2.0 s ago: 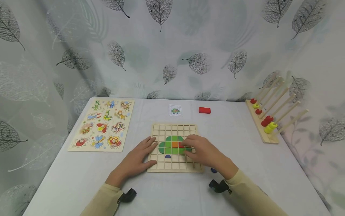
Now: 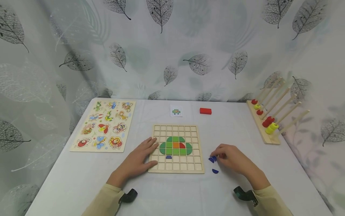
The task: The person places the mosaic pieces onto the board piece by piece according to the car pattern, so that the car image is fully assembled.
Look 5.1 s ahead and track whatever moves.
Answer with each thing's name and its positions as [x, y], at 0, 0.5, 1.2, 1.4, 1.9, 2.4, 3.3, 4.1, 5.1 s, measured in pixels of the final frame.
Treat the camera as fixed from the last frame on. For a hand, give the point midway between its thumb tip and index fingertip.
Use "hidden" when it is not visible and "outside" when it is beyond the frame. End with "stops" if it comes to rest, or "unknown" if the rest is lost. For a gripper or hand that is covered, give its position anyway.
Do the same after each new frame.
blue semicircle mosaic piece: [215, 158] [215, 157] [213, 154] [211, 153] [207, 150] [200, 149] [185, 152] [175, 156] [169, 159]
right hand: [216, 158] [218, 158] [214, 156] [213, 156] [208, 153] [201, 152] [187, 156] [177, 159] [170, 162]

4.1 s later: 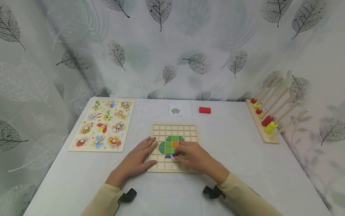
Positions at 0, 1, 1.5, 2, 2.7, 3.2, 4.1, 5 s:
blue semicircle mosaic piece: [175, 155] [169, 158] stops
right hand: [176, 158] [169, 161] [169, 161] [169, 161] [173, 158] [183, 154] [198, 152] [210, 153]

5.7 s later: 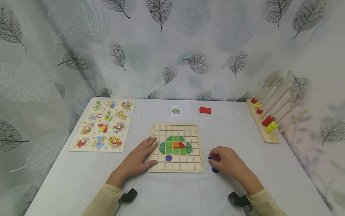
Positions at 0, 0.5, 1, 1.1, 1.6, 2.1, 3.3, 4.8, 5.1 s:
blue semicircle mosaic piece: [210, 158] [211, 157] [208, 154] [207, 153] [202, 151] [196, 151] [187, 155] [183, 158] [183, 157]
right hand: [211, 161] [212, 159] [210, 156] [209, 155] [203, 153] [197, 154] [187, 158] [184, 160] [184, 160]

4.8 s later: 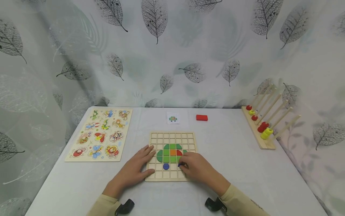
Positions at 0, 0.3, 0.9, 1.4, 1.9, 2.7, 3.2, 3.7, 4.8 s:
right hand: [181, 167] [181, 167] [182, 166] [185, 164] [196, 161] [201, 164] [206, 171] [213, 181] [213, 181]

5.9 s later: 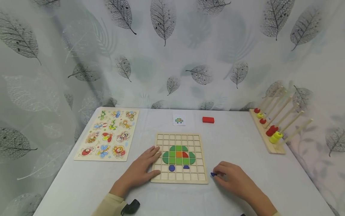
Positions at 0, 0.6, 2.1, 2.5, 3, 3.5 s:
blue semicircle mosaic piece: [213, 175] [207, 171] [186, 170] stops
right hand: [214, 177] [208, 174] [188, 172] stops

